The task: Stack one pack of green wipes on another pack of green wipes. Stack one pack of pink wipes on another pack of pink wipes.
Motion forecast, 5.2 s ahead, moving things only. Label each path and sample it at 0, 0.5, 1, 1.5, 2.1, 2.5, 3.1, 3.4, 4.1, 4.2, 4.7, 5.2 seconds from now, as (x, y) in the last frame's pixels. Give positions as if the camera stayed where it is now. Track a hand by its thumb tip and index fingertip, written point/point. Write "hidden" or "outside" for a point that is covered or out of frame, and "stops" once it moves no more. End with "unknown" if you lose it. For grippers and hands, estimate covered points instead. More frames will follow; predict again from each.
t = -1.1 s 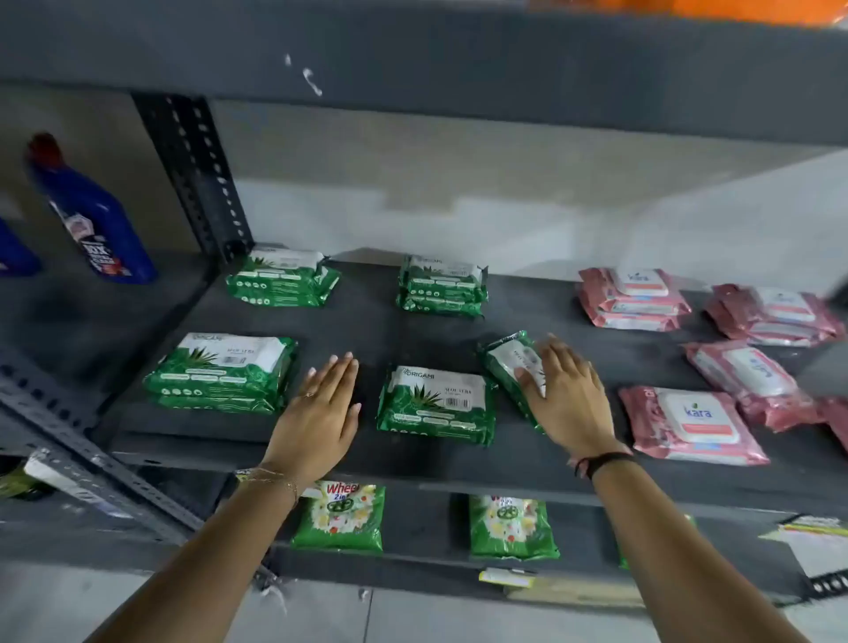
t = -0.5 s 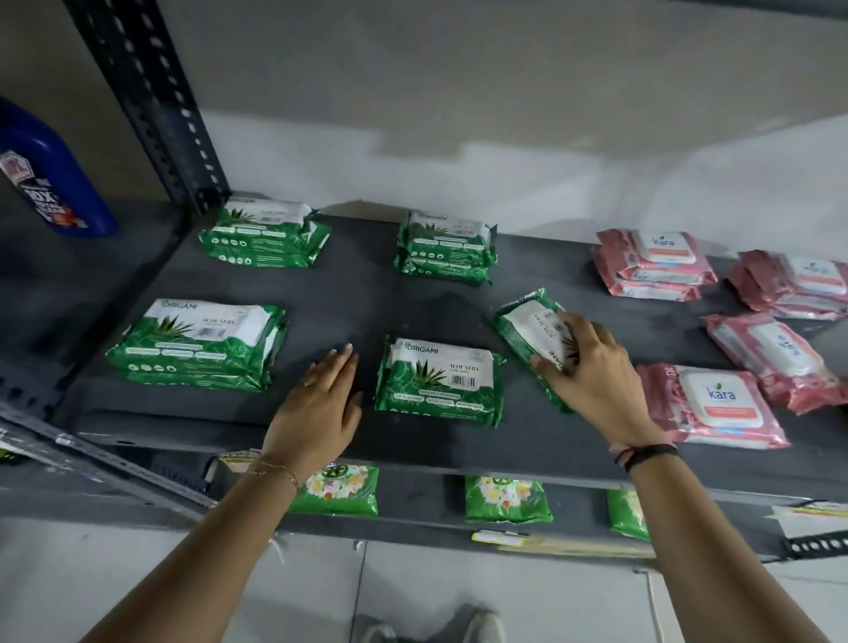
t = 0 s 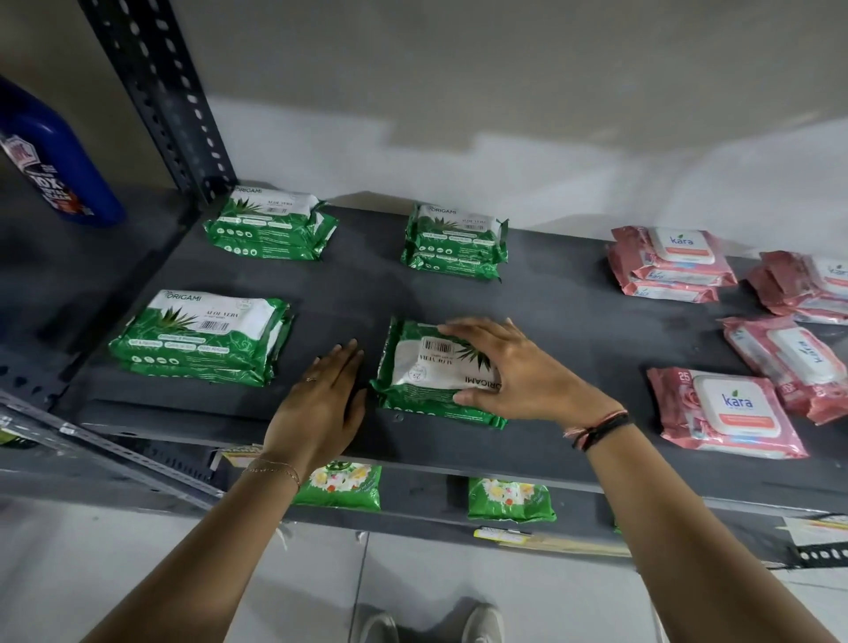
green aloe vera wipes pack: (444, 365) (437, 365) (442, 370) (426, 373) (425, 360) (428, 361) (447, 367) stops
pink Kara wipes pack: (794, 365) (794, 365) (794, 365) (794, 365) (794, 365) (794, 365) (794, 365) (794, 365) (828, 341) (815, 355) (772, 403) (774, 414)
left hand: (365, 389)/(355, 360) (366, 389)/(356, 358) (366, 391)/(356, 362) (366, 389)/(358, 359) (361, 393)/(359, 358) (361, 394)/(359, 358) (437, 305)/(430, 261) (623, 385)/(617, 348) (618, 404)/(598, 377) (637, 405)/(599, 382) (606, 408)/(600, 375) (621, 409)/(600, 379)
right hand: (453, 395)/(439, 323) (426, 371)/(448, 322) (448, 352)/(424, 319) (449, 399)/(426, 321) (426, 397)/(444, 320) (429, 401)/(439, 318) (586, 335)/(587, 289) (782, 343)/(796, 304) (808, 345)/(826, 285) (804, 381)/(797, 296) (771, 426)/(737, 351) (759, 414)/(724, 364)

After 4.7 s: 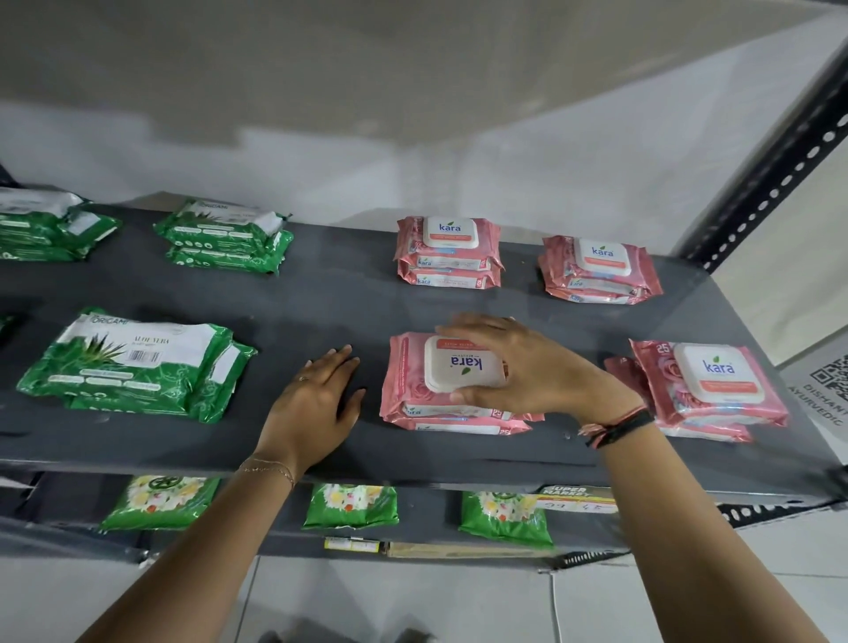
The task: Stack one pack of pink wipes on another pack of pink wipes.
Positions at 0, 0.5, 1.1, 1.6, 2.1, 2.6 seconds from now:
right hand: (450, 397)/(435, 326) (437, 386)/(419, 339) (519, 350)/(437, 317) (457, 416)/(470, 330) (448, 412)/(451, 327) (445, 411)/(451, 312)

